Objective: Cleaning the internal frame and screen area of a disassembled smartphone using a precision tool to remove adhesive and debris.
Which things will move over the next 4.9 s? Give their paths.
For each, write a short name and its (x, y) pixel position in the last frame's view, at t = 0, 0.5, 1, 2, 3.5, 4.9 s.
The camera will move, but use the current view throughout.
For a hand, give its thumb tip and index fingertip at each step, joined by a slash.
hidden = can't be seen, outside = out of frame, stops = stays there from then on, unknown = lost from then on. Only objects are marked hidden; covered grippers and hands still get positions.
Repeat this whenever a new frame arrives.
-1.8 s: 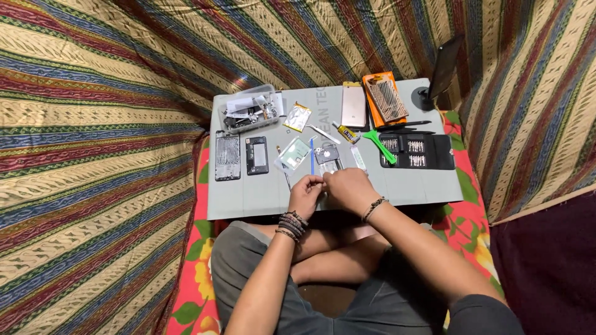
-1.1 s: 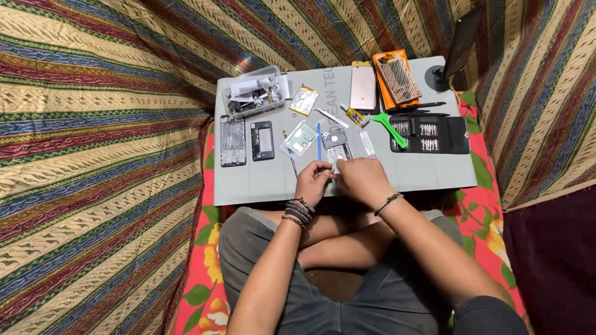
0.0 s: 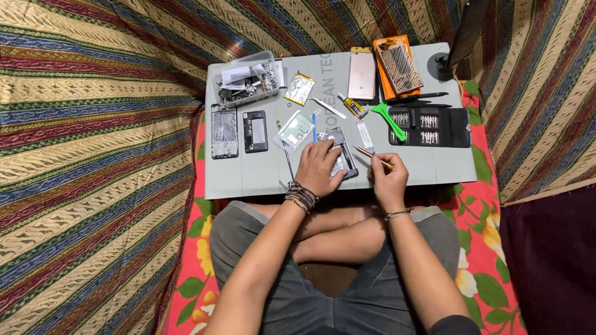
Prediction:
gold precision screwdriver: (374, 157) (374, 158) (373, 158) (365, 150) (350, 127) (350, 136)
right hand: (375, 157)/(375, 159) (373, 158)/(374, 159) (373, 158)/(373, 159) (364, 151)/(368, 150) (350, 133)/(348, 127) (351, 137)/(347, 125)

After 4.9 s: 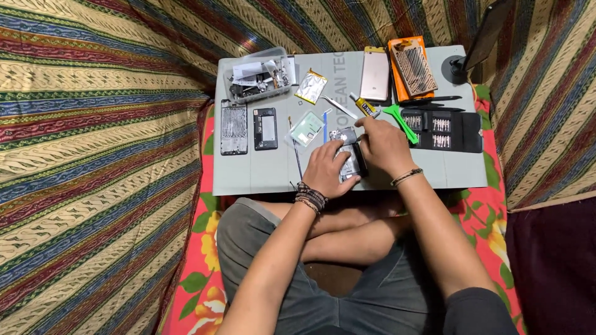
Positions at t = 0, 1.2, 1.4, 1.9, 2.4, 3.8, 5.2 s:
gold precision screwdriver: (363, 136) (365, 138) (367, 137) (366, 138) (368, 139) (378, 150) (369, 159)
left hand: (360, 178)/(349, 153) (361, 178)/(350, 154) (361, 177)/(350, 154) (362, 177)/(350, 154) (361, 177)/(349, 154) (361, 178)/(350, 153) (347, 161)/(343, 149)
right hand: (365, 137)/(361, 125) (367, 138)/(360, 132) (370, 132)/(373, 130) (367, 141)/(367, 132) (369, 140)/(371, 135) (381, 154)/(380, 149) (375, 161)/(372, 156)

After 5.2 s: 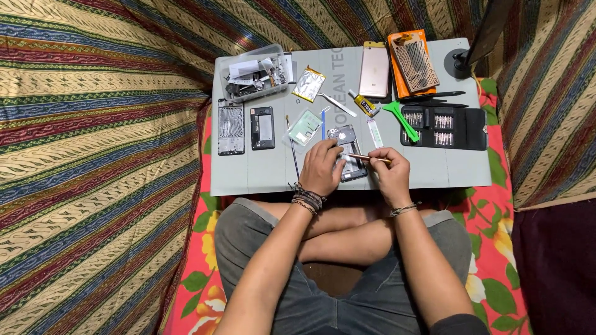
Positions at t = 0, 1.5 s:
left hand: (345, 160)/(342, 148) (306, 124)/(304, 122)

